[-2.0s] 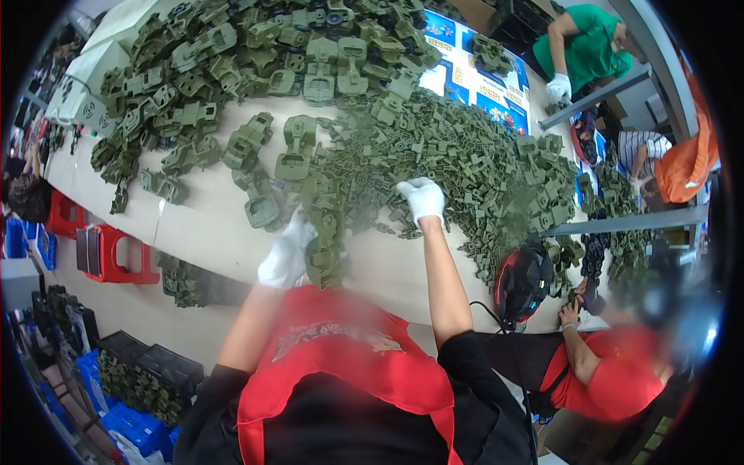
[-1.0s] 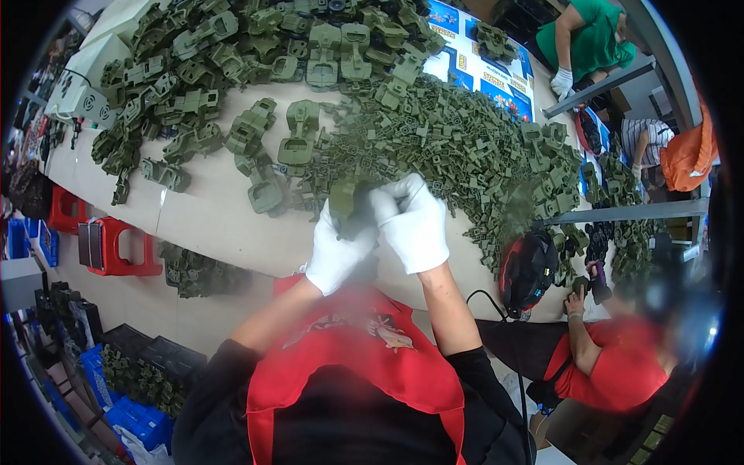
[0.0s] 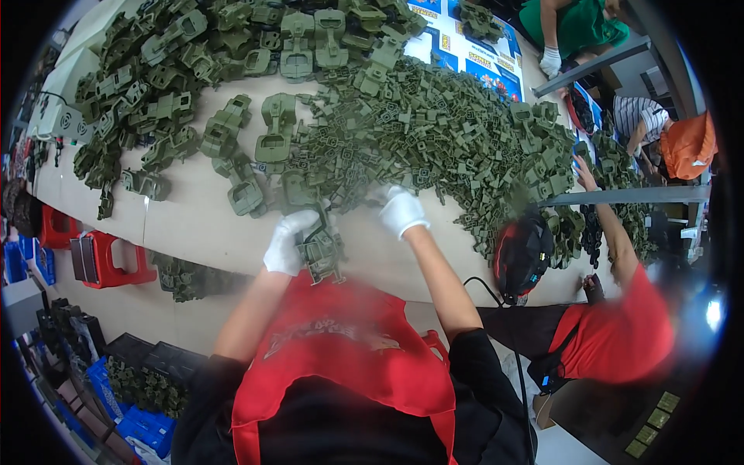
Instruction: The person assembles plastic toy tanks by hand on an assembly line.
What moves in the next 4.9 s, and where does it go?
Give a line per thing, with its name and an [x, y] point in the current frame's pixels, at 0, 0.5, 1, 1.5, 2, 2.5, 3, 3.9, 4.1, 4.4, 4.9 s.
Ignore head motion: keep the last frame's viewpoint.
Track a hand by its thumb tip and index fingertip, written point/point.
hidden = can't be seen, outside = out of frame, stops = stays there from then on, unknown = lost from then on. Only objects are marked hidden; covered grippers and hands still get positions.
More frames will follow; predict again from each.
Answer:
green plastic toy vehicle body: [316, 236] [309, 219] [301, 224] [303, 224] [289, 230] [269, 232] [274, 228] [286, 187] [283, 193] [341, 265] [356, 282]
green plastic toy vehicle chassis: [302, 188] hidden hidden hidden hidden [305, 206] [352, 205] [334, 232] [337, 233] [344, 265] [351, 281]
left hand: [312, 217]/[323, 204] [312, 206]/[315, 192] [308, 222]/[301, 198] [314, 229]/[310, 204] [303, 234]/[300, 207] [244, 213]/[261, 194] [225, 231]/[272, 186] [305, 208]/[307, 165] [309, 207]/[315, 169] [339, 278]/[329, 213] [366, 310]/[348, 261]
right hand: [369, 209]/[375, 193] [354, 249]/[353, 224] [345, 245]/[348, 233] [336, 248]/[339, 244] [333, 242]/[335, 241] [314, 231]/[331, 213] [364, 194]/[360, 185] [336, 243]/[343, 200] [348, 229]/[345, 203] [367, 288]/[357, 235] [368, 305]/[362, 262]

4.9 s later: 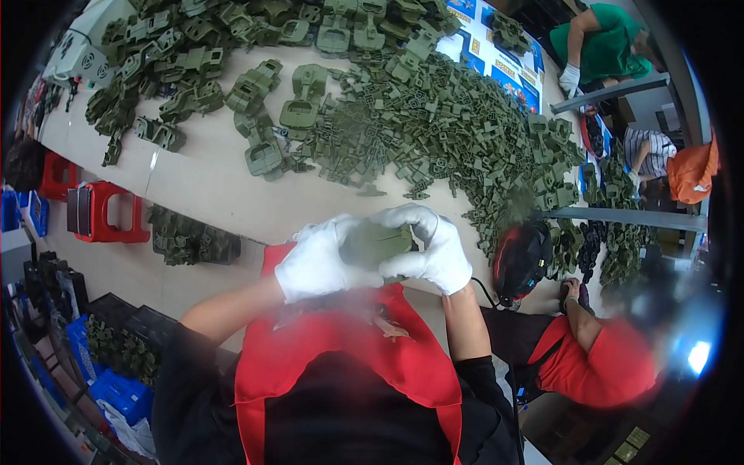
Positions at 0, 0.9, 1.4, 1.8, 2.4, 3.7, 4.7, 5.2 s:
green plastic toy vehicle body: [372, 250] [352, 217] [366, 246] [360, 241] [357, 258] [379, 215] [558, 156] hidden
green plastic toy vehicle chassis: [375, 242] [353, 211] [362, 239] [357, 235] [353, 254] [382, 213] [560, 154] hidden
green plastic toy vehicle body: [260, 146] [260, 146] [260, 146] [260, 146] [260, 146] [260, 146] [260, 146] [271, 128]
left hand: [379, 280]/[365, 230] [345, 235]/[337, 188] [357, 258]/[348, 207] [345, 253]/[344, 211] [355, 262]/[354, 232] [366, 241]/[370, 183] [283, 195]/[269, 173] [283, 155]/[273, 145]
right hand: [382, 274]/[384, 229] [358, 226]/[363, 192] [364, 248]/[358, 216] [348, 241]/[345, 218] [345, 245]/[339, 231] [380, 179]/[396, 157] [581, 165]/[571, 162] [428, 164]/[425, 157]

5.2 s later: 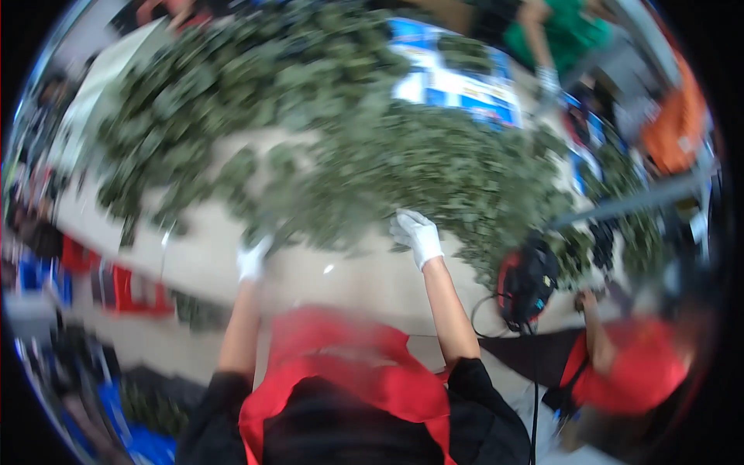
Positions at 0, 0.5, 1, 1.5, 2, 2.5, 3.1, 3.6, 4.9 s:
green plastic toy vehicle body: [250, 215] [273, 251] [290, 264] [309, 281] [303, 291] [306, 278] [312, 286] [321, 286] [302, 283]
green plastic toy vehicle chassis: [236, 172] [268, 224] [347, 253] [340, 248] [332, 243] [320, 235] stops
left hand: [267, 237]/[259, 228] [275, 264]/[277, 257] [308, 278]/[291, 234] [306, 278]/[311, 252] [319, 264]/[305, 231] [323, 288]/[307, 252] [334, 300]/[312, 266] [341, 299]/[327, 268] [321, 289]/[322, 276]
right hand: [401, 217]/[398, 210] [310, 247]/[312, 229] [345, 267]/[347, 245] [415, 261]/[415, 256] [395, 267]/[384, 253] [350, 268]/[347, 253] [340, 284]/[350, 276] [342, 276]/[351, 272] [341, 310]/[344, 304]

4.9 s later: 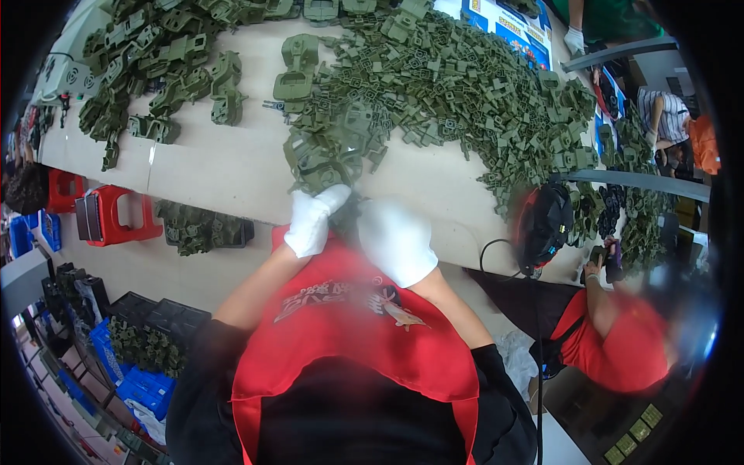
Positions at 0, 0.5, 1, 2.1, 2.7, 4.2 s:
green plastic toy vehicle body: [325, 180] [325, 184] [299, 177] [327, 143] [313, 147] [377, 206]
green plastic toy vehicle chassis: [355, 126] [355, 126] [354, 129] [350, 181] [340, 175] [378, 199]
left hand: [342, 192]/[343, 176] [344, 202]/[348, 183] [313, 175]/[311, 149] [350, 174]/[344, 134] [320, 160]/[325, 117] [382, 225]/[375, 191]
right hand: [365, 219]/[369, 211] [359, 221]/[360, 212] [359, 155]/[371, 145] [349, 157]/[350, 134] [356, 190]/[356, 151] [386, 198]/[393, 148]

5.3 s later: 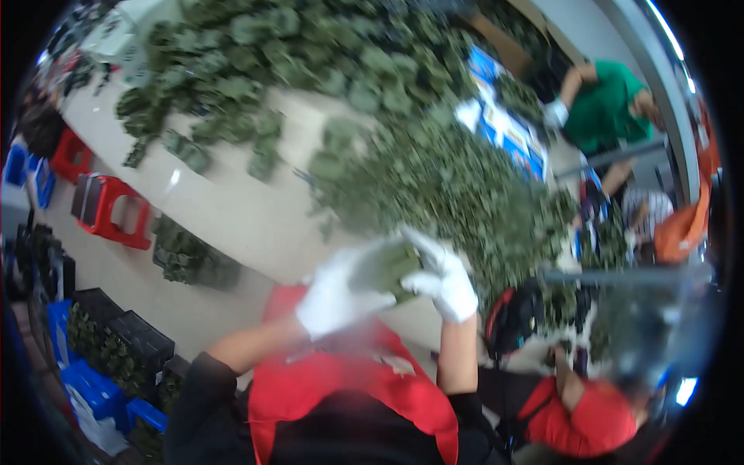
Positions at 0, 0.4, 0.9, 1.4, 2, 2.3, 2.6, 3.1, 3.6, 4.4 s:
green plastic toy vehicle body: [381, 276] [388, 297] [377, 295] [373, 298] [383, 284] [375, 304] [372, 303] [375, 307] [412, 259] [524, 234]
green plastic toy vehicle chassis: [386, 269] [392, 289] [382, 287] [380, 291] [380, 277] [372, 298] [367, 294] [371, 299] [415, 252] [525, 231]
left hand: [392, 302]/[386, 245] [387, 315]/[388, 261] [388, 309]/[390, 262] [391, 299]/[389, 261] [372, 295]/[368, 249] [357, 298]/[363, 265] [362, 300]/[365, 272] [363, 312]/[363, 277] [401, 253]/[384, 207] [398, 274]/[383, 237]
right hand: [403, 292]/[402, 233] [399, 310]/[404, 261] [398, 282]/[403, 250] [400, 276]/[404, 254] [427, 283]/[436, 261] [386, 280]/[384, 270] [374, 296]/[370, 279] [365, 315]/[371, 282] [394, 260]/[414, 230] [546, 229]/[529, 221]

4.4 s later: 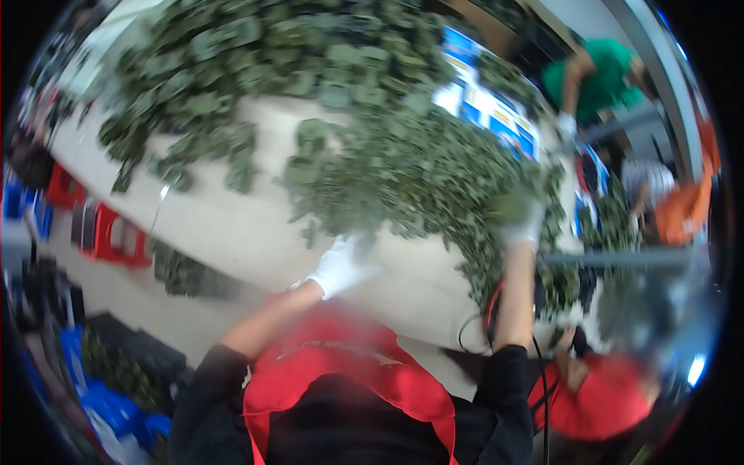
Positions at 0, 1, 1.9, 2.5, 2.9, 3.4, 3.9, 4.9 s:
green plastic toy vehicle body: [307, 151] [337, 210] [323, 237] [339, 237] [342, 251] [344, 252] [313, 249] [317, 268]
green plastic toy vehicle chassis: hidden [343, 197] [361, 199] hidden hidden hidden [354, 224] [354, 224]
left hand: [378, 269]/[359, 232] [345, 247]/[315, 198] [304, 268]/[334, 224] [357, 253]/[342, 212] [365, 269]/[346, 229] [362, 269]/[348, 221] [316, 237]/[328, 228] [330, 283]/[326, 251]
right hand: [534, 199]/[515, 193] [329, 242]/[342, 213] [361, 232]/[370, 216] [371, 236]/[378, 225] [363, 239]/[373, 237] [360, 232]/[367, 232] [370, 254]/[367, 245] [345, 297]/[351, 293]

